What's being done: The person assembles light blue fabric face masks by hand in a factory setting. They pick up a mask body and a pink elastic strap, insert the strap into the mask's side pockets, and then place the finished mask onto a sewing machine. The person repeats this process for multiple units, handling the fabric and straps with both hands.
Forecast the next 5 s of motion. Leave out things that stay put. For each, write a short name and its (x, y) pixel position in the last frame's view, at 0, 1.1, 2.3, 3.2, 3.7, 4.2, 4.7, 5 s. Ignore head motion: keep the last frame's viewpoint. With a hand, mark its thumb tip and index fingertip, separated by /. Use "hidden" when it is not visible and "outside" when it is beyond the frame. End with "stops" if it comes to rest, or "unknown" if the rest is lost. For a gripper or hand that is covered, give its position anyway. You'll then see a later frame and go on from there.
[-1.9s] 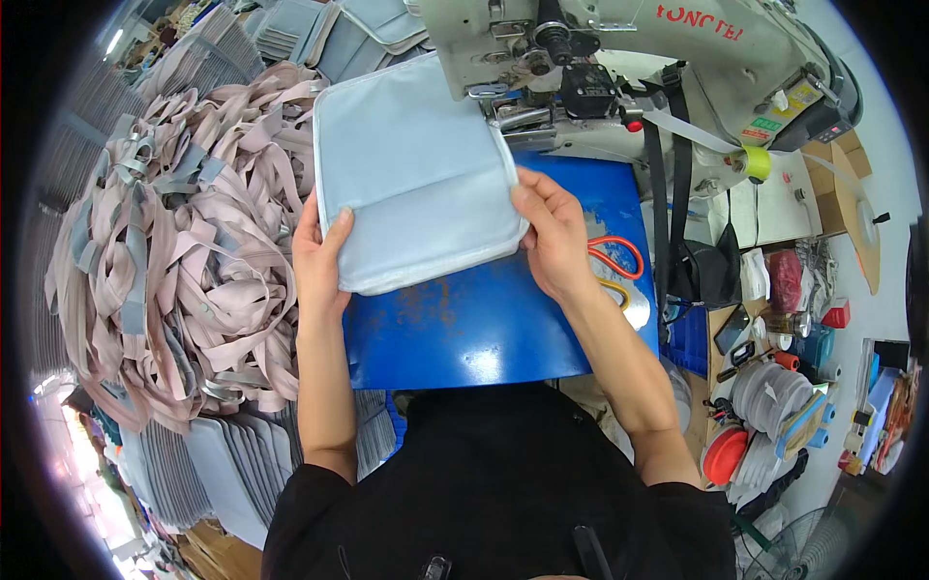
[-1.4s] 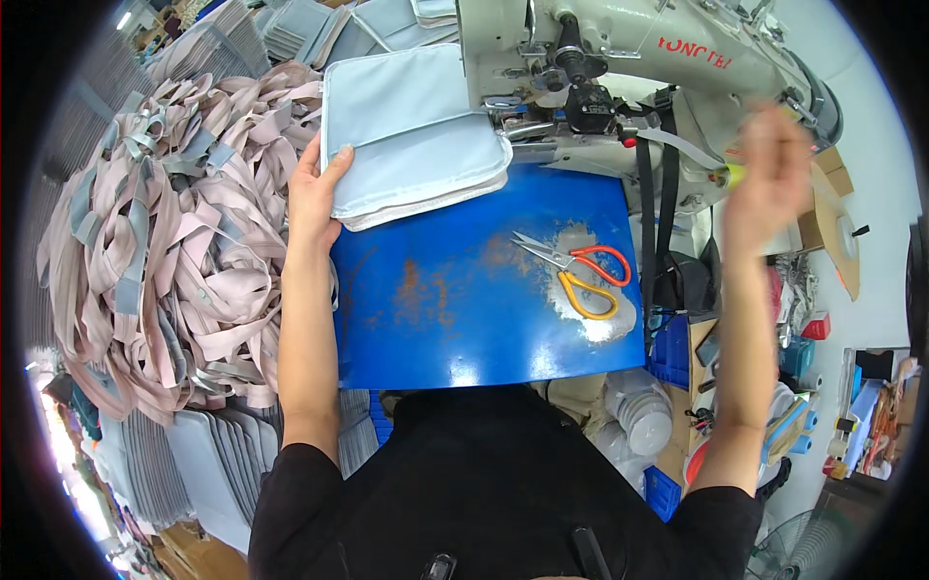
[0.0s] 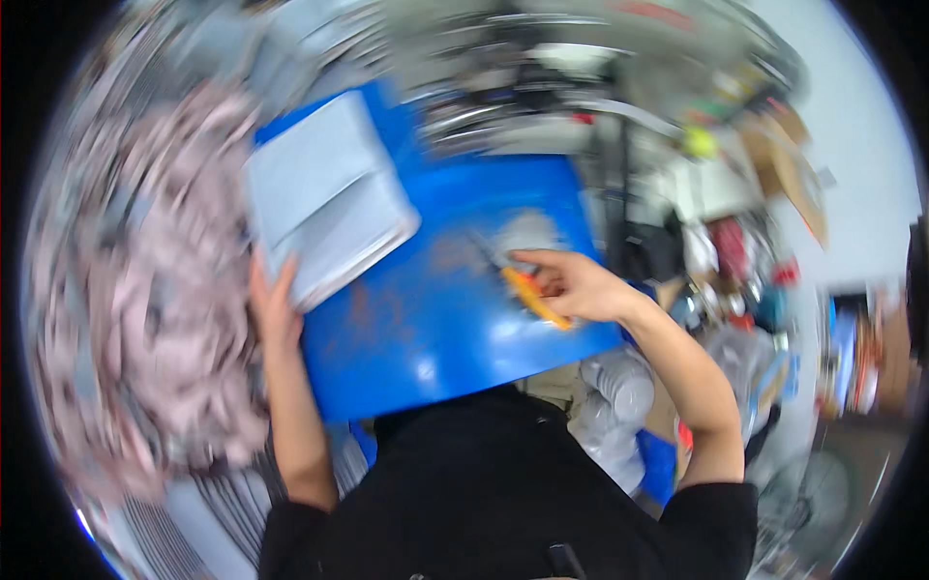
light blue fabric pouch with white binding: (328, 196) (269, 17) (238, 62) stops
scissors with red and yellow handles: (525, 286) (504, 243) (480, 225) (477, 226) (473, 227) (487, 221) stops
pink zipper strap loop: hidden hidden hidden hidden hidden hidden (278, 253) (369, 240)
left hand: (292, 262)/(274, 238) (232, 37)/(221, 56) unknown
right hand: (537, 311)/(517, 258) (498, 263)/(508, 223) (506, 236)/(502, 210) (502, 236)/(495, 208) (498, 233)/(492, 207) (282, 368)/(251, 221) (336, 288)/(317, 279) (439, 266)/(430, 218)

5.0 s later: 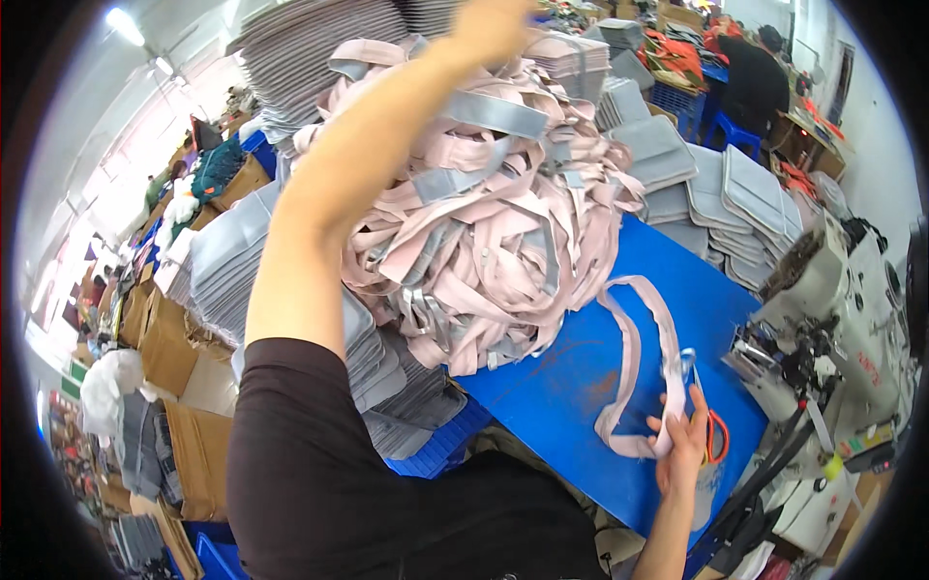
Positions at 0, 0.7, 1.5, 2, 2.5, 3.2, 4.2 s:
pink zipper strap loop: (656, 362) (657, 368) (692, 405) (678, 389) (676, 391) hidden hidden
light blue panel with mesh pocket and pink back: hidden hidden (651, 445) (633, 431) (631, 427) (651, 380) (687, 362)
left hand: (541, 33)/(536, 17) outside (682, 394)/(678, 374) (667, 362)/(664, 346) (668, 360)/(664, 348) (714, 316)/(712, 306) (699, 348)/(735, 325)
right hand: (674, 417)/(692, 388) (654, 389)/(667, 362) (675, 437)/(681, 435) (671, 438)/(674, 423) (672, 437)/(672, 424) (706, 392)/(700, 380) (738, 362)/(730, 358)

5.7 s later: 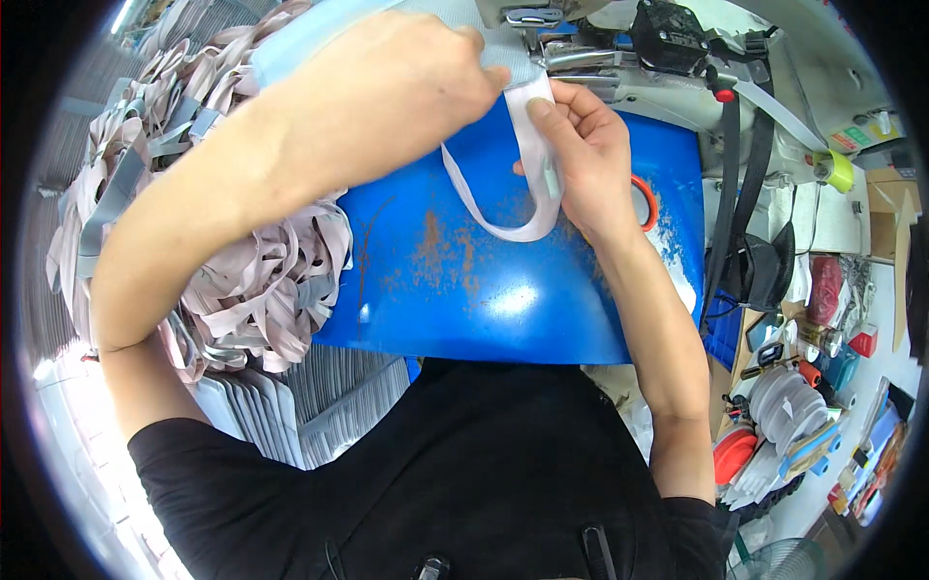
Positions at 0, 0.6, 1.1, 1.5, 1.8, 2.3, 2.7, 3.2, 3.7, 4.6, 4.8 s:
pink zipper strap loop: (531, 181) (568, 149) (526, 222) (526, 144) (514, 166) (531, 167) (525, 147) (542, 139) (558, 131) (503, 162) (499, 162)
light blue panel with mesh pocket and pink back: (414, 29) (488, 147) (440, 122) (469, 67) (471, 67) (443, 49) (382, 78) (424, 179) (483, 176) (484, 60) (491, 51)
left hand: (436, 87)/(506, 65) (514, 222)/(542, 143) (436, 218)/(527, 186) (404, 132)/(504, 93) (400, 135)/(496, 91) (404, 96)/(504, 75) (436, 107)/(485, 76) (534, 162)/(533, 117) (483, 297)/(534, 249) (431, 97)/(515, 82) (445, 89)/(472, 58)
right hand: (535, 105)/(524, 92) (554, 150)/(539, 117) (548, 193)/(529, 154) (545, 165)/(529, 131) (521, 114)/(506, 95) (542, 106)/(528, 89) (534, 102)/(524, 88) (536, 105)/(526, 86) (548, 142)/(528, 117) (541, 107)/(528, 87) (538, 103)/(526, 86)

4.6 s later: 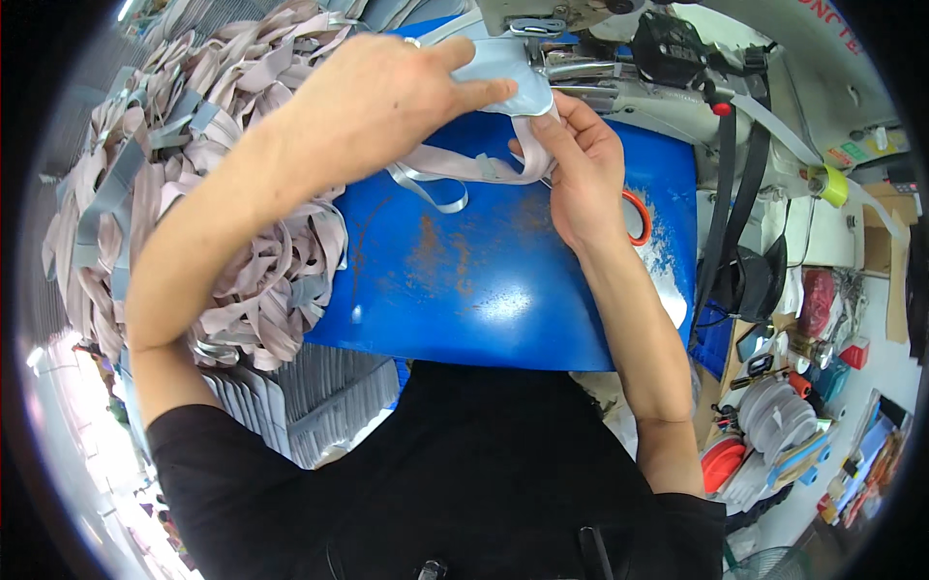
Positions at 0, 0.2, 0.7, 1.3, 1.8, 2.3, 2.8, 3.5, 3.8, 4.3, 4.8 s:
pink zipper strap loop: (501, 167) (497, 166) (500, 279) (528, 204) (503, 230) (546, 164) (540, 207) (513, 123) (496, 145) (511, 129) (541, 86)
light blue panel with mesh pocket and pink back: (486, 65) (494, 56) (473, 216) (452, 134) (447, 130) (445, 138) (455, 116) (463, 62) (473, 72) (407, 129) (418, 158)
left hand: (433, 99)/(516, 88) (447, 92)/(475, 63) (542, 137)/(549, 93) (462, 200)/(503, 158) (468, 195)/(495, 158) (495, 223)/(535, 203) (517, 194)/(552, 169) (455, 126)/(499, 60) (454, 113)/(524, 90) (471, 100)/(517, 73) (497, 112)/(524, 74)
right hand: (541, 114)/(528, 94) (537, 109)/(527, 93) (538, 121)/(533, 96) (554, 193)/(586, 126) (514, 188)/(537, 162) (550, 190)/(563, 143) (550, 171)/(537, 149) (541, 89)/(554, 84) (514, 111)/(527, 93) (535, 103)/(532, 97) (539, 95)/(533, 93)

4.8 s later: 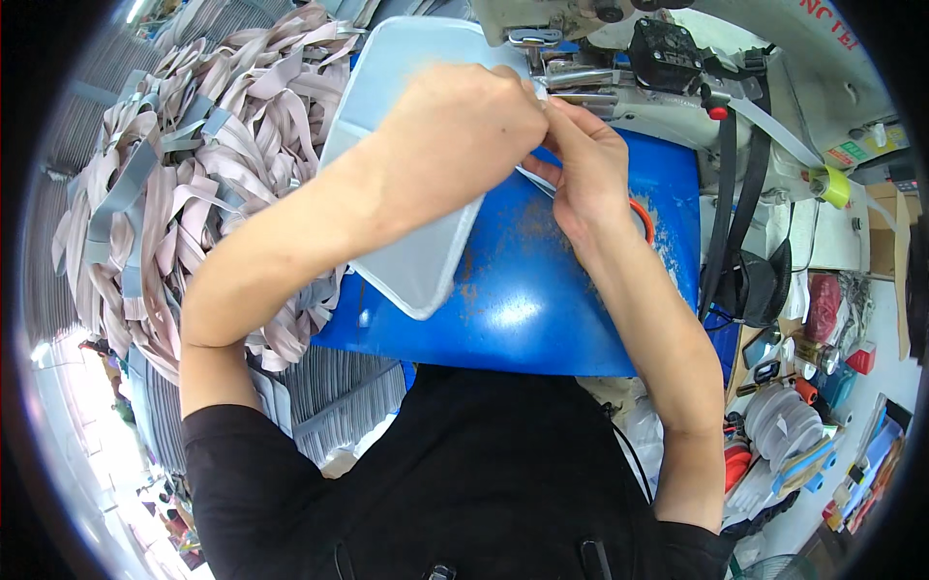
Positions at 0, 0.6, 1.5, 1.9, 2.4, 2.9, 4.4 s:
pink zipper strap loop: (540, 94) (574, 313) hidden hidden hidden (520, 274) hidden
light blue panel with mesh pocket and pink back: (421, 167) (489, 209) (471, 187) (454, 167) (452, 170) (446, 160) (410, 128)
left hand: (496, 121)/(523, 82) (539, 119)/(541, 94) (503, 130)/(532, 98) (377, 170)/(365, 130) (365, 160)/(359, 117) (357, 144)/(348, 101) (373, 164)/(364, 147)
right hand: (538, 103)/(532, 102) (551, 107)/(533, 105) (554, 118)/(528, 105) (624, 106)/(585, 110) (703, 114)/(661, 115) (558, 184)/(540, 157) unknown

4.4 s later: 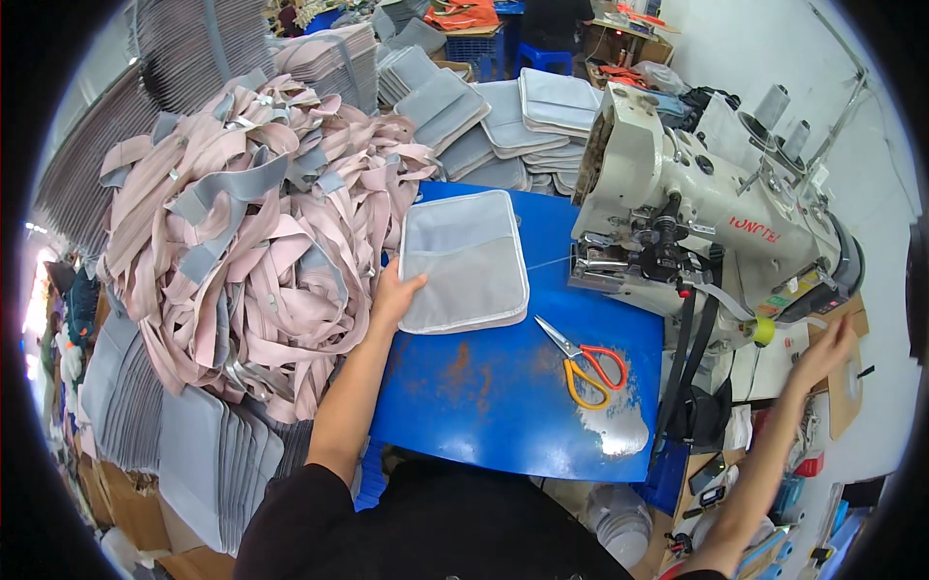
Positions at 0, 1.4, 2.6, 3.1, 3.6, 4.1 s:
scissors with red and yellow handles: (581, 362) (616, 368) (582, 365) stops
pink zipper strap loop: hidden (486, 332) (464, 344) (454, 302) (512, 366) (531, 393)
light blue panel with mesh pocket and pink back: (463, 262) (471, 378) (464, 361) (376, 377) (402, 439) (415, 450)
plain light blue fabric panel: (192, 464) (192, 464) (472, 443) (473, 388) (498, 430) (507, 447)
left hand: (424, 279)/(419, 262) (443, 441)/(453, 417) (426, 375)/(422, 380) (425, 302)/(419, 296) (456, 371)/(451, 361) (475, 398)/(465, 389)
right hand: (839, 320)/(846, 314) (627, 381)/(630, 351) (517, 419)/(525, 412) (488, 321)/(494, 316) (555, 392)/(561, 383) (575, 418)/(598, 411)

